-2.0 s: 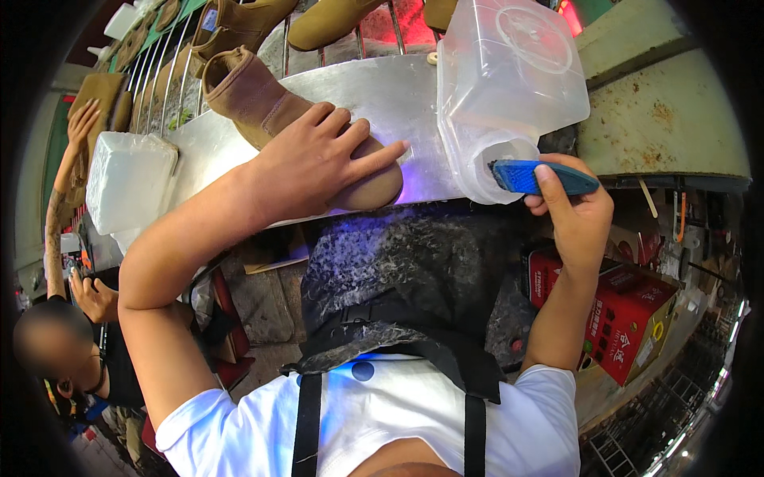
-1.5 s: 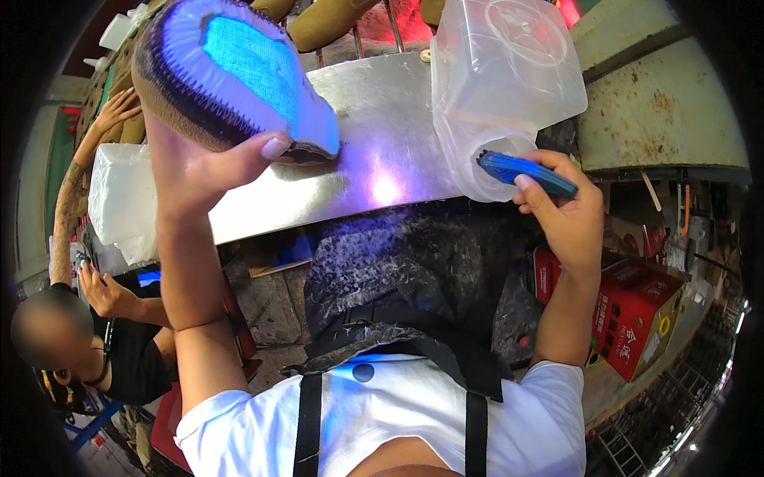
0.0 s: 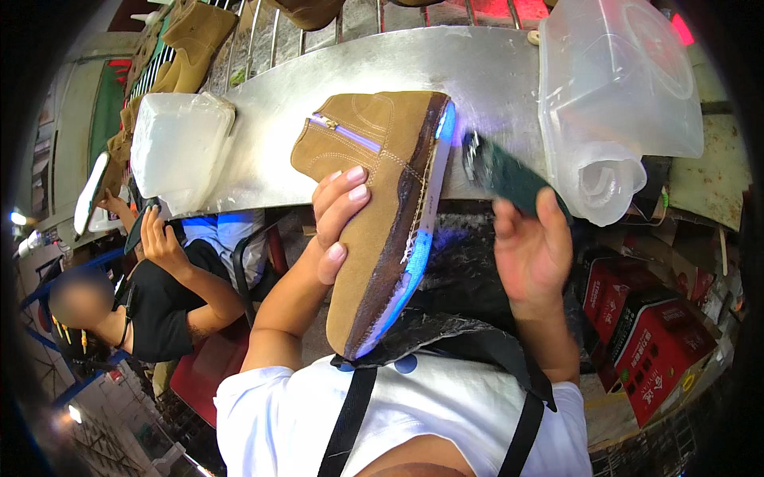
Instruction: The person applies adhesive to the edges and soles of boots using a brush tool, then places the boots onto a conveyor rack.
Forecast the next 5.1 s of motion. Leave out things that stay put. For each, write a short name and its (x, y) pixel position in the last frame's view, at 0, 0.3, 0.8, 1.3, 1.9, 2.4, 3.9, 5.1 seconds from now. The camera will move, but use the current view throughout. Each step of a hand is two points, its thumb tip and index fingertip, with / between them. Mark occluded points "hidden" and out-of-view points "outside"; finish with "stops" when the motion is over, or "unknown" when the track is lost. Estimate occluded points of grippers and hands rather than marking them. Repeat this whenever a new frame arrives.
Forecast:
tan suede ankle boot: (382, 197) (383, 198) (380, 188) (380, 185) (379, 188) (394, 200) (474, 197) (469, 90)
blue-green glue brush: (511, 176) (471, 278) (479, 251) (514, 148) (491, 228) (505, 305) (590, 437) (609, 275)
left hand: (397, 232)/(346, 246) (392, 246)/(347, 240) (405, 246)/(332, 255) (395, 249)/(331, 252) (402, 248)/(349, 255) (398, 248)/(382, 255) (465, 196)/(493, 122) (423, 202)/(473, 10)
right hand: (553, 199)/(528, 178) (487, 292)/(474, 250) (477, 260)/(482, 225) (506, 163)/(511, 138) (487, 243)/(490, 212) (496, 325)/(503, 295) (587, 439)/(617, 413) (613, 293)/(625, 243)

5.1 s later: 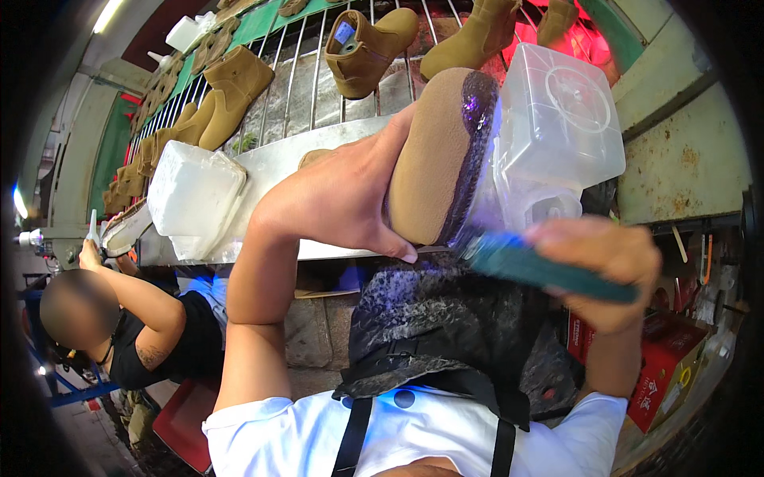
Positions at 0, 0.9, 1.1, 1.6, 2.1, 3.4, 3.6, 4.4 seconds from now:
tan suede ankle boot: (436, 161) (435, 150) (434, 149) (386, 153) (359, 169) (412, 251) (414, 251) (415, 262)
blue-green glue brush: (543, 267) (516, 231) (492, 247) (573, 239) (574, 234) (553, 258) (537, 286) (539, 306)
left hand: (406, 245)/(438, 104) (408, 223)/(428, 94) (411, 221)/(423, 94) (393, 241)/(364, 127) (367, 230)/(331, 135) (385, 280)/(400, 170) (391, 277)/(403, 170) (395, 249)/(413, 172)
right hand: (553, 282)/(546, 240) (526, 249)/(516, 221) (498, 261)/(491, 234) (577, 236)/(579, 232) (590, 231)/(584, 228) (551, 282)/(559, 234) (538, 315)/(550, 270) (546, 333)/(552, 292)

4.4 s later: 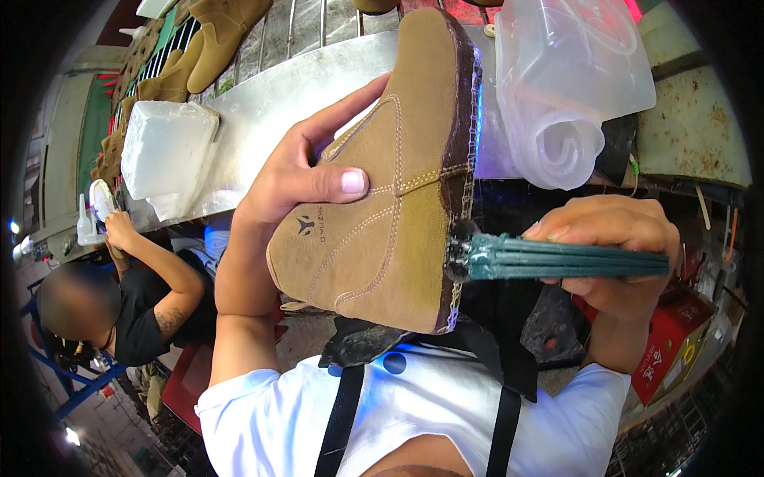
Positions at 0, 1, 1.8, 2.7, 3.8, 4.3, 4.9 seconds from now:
tan suede ankle boot: (394, 197) (386, 194) (388, 187) (376, 186) (373, 267) (376, 267) (359, 234)
blue-green glue brush: (555, 259) (567, 153) (575, 306) (624, 244) (597, 236) (573, 235) (519, 194)
left hand: (362, 181)/(389, 90) (350, 167)/(386, 82) (351, 137)/(381, 82) (324, 134)/(390, 138) (385, 278)/(432, 297) (379, 261)/(443, 282) (344, 237)/(403, 208)
right hand: (563, 295)/(574, 241) (612, 190)/(576, 140) (579, 356)/(588, 293) (673, 327)/(670, 289) (650, 330)/(624, 304) (605, 276)/(587, 263) (549, 254)/(539, 215)

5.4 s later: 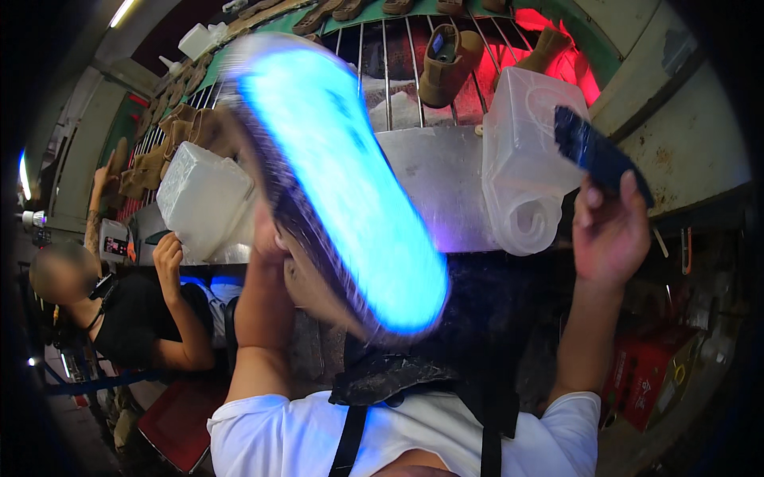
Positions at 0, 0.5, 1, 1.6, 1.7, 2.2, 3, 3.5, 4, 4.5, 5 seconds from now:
tan suede ankle boot: (334, 191) (352, 90) (374, 82) (394, 72) stops
blue-green glue brush: (599, 155) (578, 84) (576, 91) (574, 159) (578, 206) (562, 236) (549, 215) stops
left hand: (313, 210)/(289, 140) (349, 71)/(371, 44) (382, 65)/(401, 64) (382, 139)/(398, 117) (382, 146)/(387, 121) (409, 207)/(404, 157) (382, 167)/(381, 178) (385, 178)/(383, 189) (384, 173)/(385, 177) (393, 180)/(391, 182) (398, 179)/(401, 186)
right hand: (635, 171)/(608, 160) (607, 76)/(591, 88) (608, 79)/(591, 98) (611, 167)/(590, 136) (606, 227)/(593, 187) (566, 248)/(573, 222) (618, 228)/(627, 209) (582, 226)/(603, 201) (571, 245)/(603, 207) (580, 237)/(609, 209) (587, 234)/(608, 209)

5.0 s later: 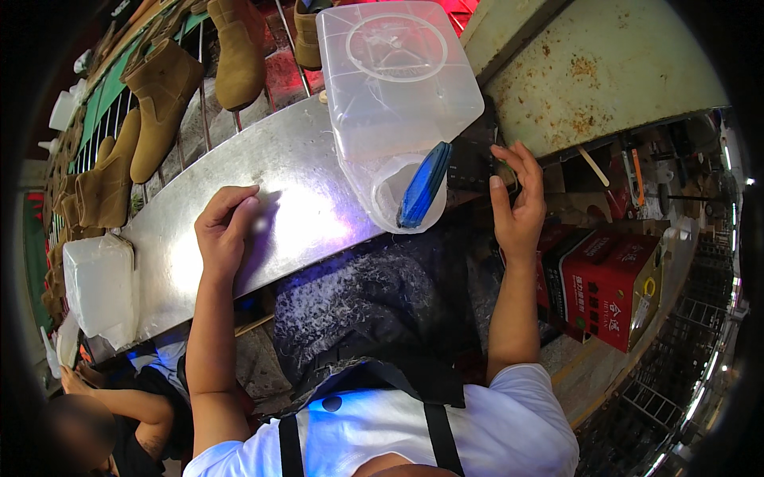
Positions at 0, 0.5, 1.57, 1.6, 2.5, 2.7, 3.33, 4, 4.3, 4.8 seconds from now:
left hand: (248, 195)/(256, 199) (233, 195)/(242, 181) (236, 191)/(232, 161) (235, 192)/(231, 161) (250, 148)/(246, 132) (224, 112)/(222, 112) (208, 134)/(203, 113) (245, 163)/(249, 175) (272, 180)/(267, 151) (327, 148)/(327, 139)
right hand: (495, 178)/(517, 143) (494, 178)/(512, 144) (508, 151)/(522, 101) (507, 145)/(520, 93) outside outside outside stops

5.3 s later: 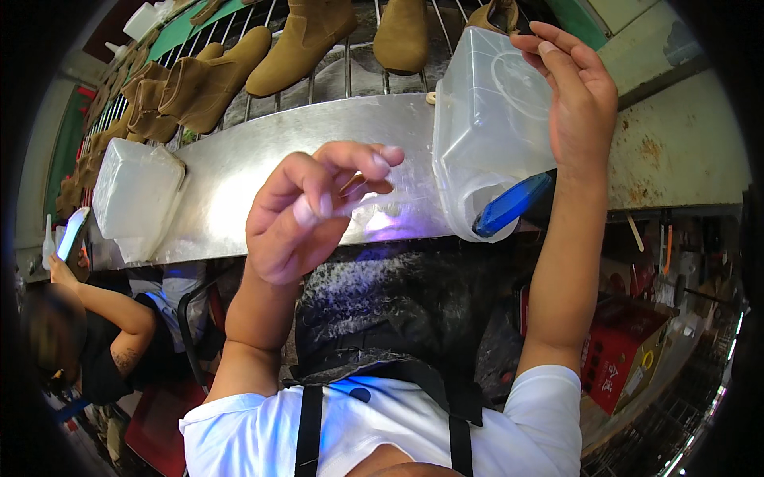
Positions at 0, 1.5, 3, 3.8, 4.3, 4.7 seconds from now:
translucent strip of dried glue: (356, 204) hidden hidden (375, 249) (411, 223) (471, 280)
left hand: (318, 182)/(336, 192) (478, 210)/(477, 198) (267, 248)/(266, 244) (363, 250)/(393, 204) (354, 230)/(394, 203) (376, 248)/(408, 218)
right hand: (550, 45)/(534, 26) (543, 42)/(528, 31) (619, 78)/(619, 49) (416, 257)/(417, 239) (403, 260)/(397, 237) (492, 280)/(492, 275)

